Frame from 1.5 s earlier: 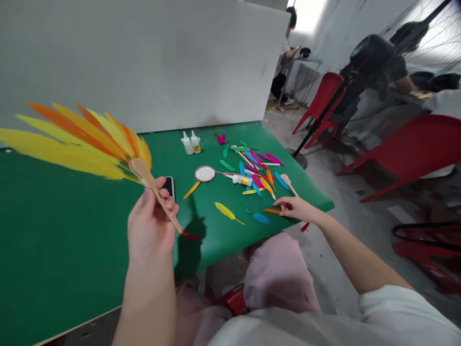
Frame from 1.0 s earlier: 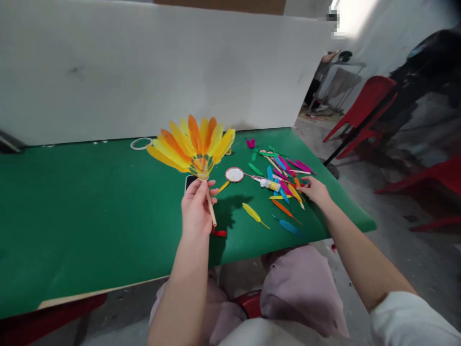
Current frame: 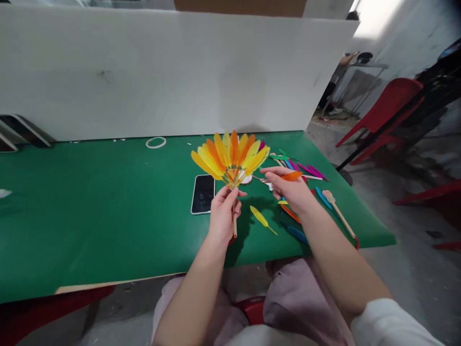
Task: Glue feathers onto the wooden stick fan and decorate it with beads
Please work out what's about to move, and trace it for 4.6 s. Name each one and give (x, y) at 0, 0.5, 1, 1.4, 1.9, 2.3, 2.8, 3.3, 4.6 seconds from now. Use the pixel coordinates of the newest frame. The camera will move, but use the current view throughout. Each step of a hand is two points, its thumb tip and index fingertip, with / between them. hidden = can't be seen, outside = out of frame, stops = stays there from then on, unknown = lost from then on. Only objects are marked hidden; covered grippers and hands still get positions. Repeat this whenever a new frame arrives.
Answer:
yellow and orange feather fan with wooden handle: (232, 165) (238, 170) (237, 169) (238, 170) (238, 170) (234, 173) (226, 172) (245, 170) (245, 171)
orange feather: (290, 177) (273, 184) (270, 187) (273, 187) (271, 186) (273, 190) (282, 181) (274, 179) (271, 178)
left hand: (239, 188)/(238, 193) (243, 189)/(242, 196) (242, 190)/(240, 196) (243, 189)/(242, 194) (244, 190)/(243, 195) (241, 189)/(240, 195) (239, 192)/(236, 189) (248, 195)/(244, 186) (250, 195)/(245, 185)
right hand: (266, 174)/(263, 174) (248, 182)/(251, 185) (246, 183)/(247, 184) (251, 180)/(254, 183) (247, 181)/(248, 184) (253, 182)/(255, 182) (266, 179)/(267, 172) (259, 184)/(259, 183) (264, 180)/(261, 188)

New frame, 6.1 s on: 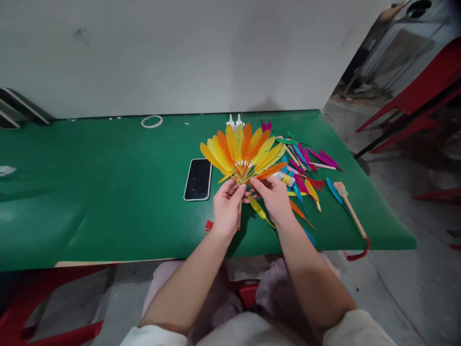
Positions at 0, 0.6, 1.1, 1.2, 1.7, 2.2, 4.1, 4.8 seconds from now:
yellow and orange feather fan with wooden handle: (241, 160) (227, 157) (246, 184) (240, 186) stops
orange feather: (271, 171) (277, 177) (261, 193) (259, 196) (288, 167) (263, 181) (272, 250) (275, 252)
glue bottle with yellow label: (285, 179) (285, 179) (285, 179) (285, 179) (285, 179) (285, 179) hidden (284, 195)
left hand: (248, 185)/(243, 176) (234, 188)/(236, 194) (250, 222)/(248, 235) (247, 219)/(246, 232) (247, 207)/(242, 217) (261, 192)/(262, 191) (270, 238)/(278, 232) (271, 239)/(279, 232)
right hand: (250, 179)/(251, 181) (266, 193)/(264, 195) (265, 202)/(265, 203) (256, 208)/(259, 210) (277, 181)/(277, 184) (258, 199)/(258, 205) unknown

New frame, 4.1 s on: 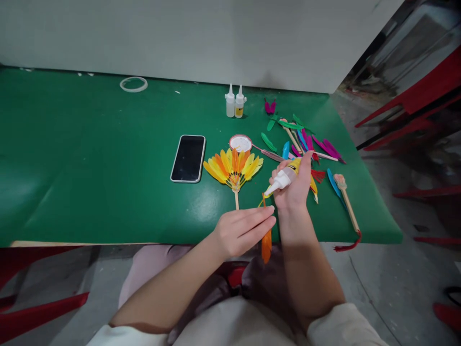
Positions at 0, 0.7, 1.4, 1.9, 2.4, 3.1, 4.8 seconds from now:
glue bottle with yellow label: hidden (292, 183) (298, 183) (299, 183) (299, 183) (309, 195) (311, 200)

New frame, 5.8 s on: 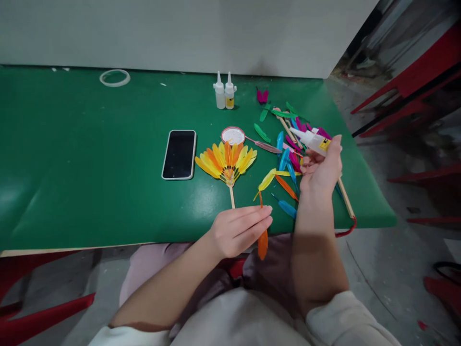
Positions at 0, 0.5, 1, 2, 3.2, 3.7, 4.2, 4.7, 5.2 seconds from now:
yellow and orange feather fan with wooden handle: (228, 164) (228, 164) (228, 164) (228, 167) (236, 154) (229, 154) stops
orange feather: (262, 239) (245, 225) (224, 167) (297, 149) (280, 165) (266, 165) stops
glue bottle with yellow label: (317, 143) (275, 151) (269, 158) stops
left hand: (260, 228)/(273, 223) (245, 209)/(257, 201) (232, 181)/(205, 146) (236, 193)/(224, 200) (239, 189)/(234, 175) (236, 188)/(230, 176) (237, 189)/(231, 176) (238, 189)/(234, 184) (237, 186)/(234, 187)
right hand: (342, 136)/(323, 144) (264, 158)/(270, 148) (267, 165)/(278, 145) (295, 148)/(295, 153) (279, 160)/(283, 165) (263, 162)/(269, 170) (262, 162)/(268, 170) (261, 162)/(266, 169) (262, 162)/(260, 166)

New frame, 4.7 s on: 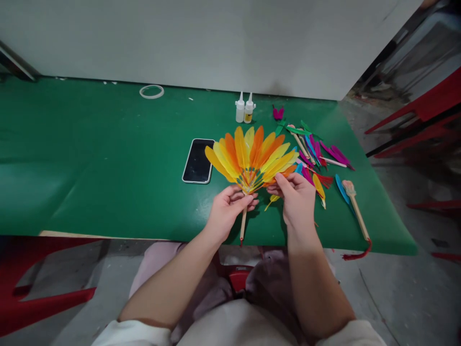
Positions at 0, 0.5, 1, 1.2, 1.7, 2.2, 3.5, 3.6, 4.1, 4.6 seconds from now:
orange feather: (282, 174) (280, 175) (282, 174) (282, 173) (283, 173) (282, 174) (272, 172) stops
right hand: (277, 174)/(281, 181) (278, 173)/(275, 178) (273, 174)/(274, 178) (273, 174)/(273, 179) (274, 174)/(273, 179) (273, 174)/(272, 179) (266, 176)/(262, 181) (260, 179)/(259, 182) (261, 179)/(258, 186) (244, 188)/(242, 189)

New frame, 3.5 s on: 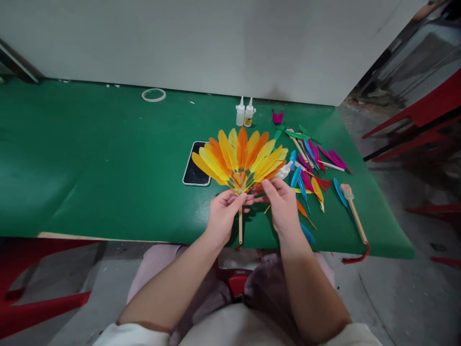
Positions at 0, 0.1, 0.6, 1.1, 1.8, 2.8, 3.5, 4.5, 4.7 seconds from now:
right hand: (265, 179)/(261, 184) (260, 182)/(259, 185) (260, 182)/(257, 188) (244, 191)/(242, 192) (242, 191)/(242, 195) (242, 191)/(241, 195) (242, 191)/(241, 195) (258, 183)/(258, 186) (257, 183)/(257, 186)

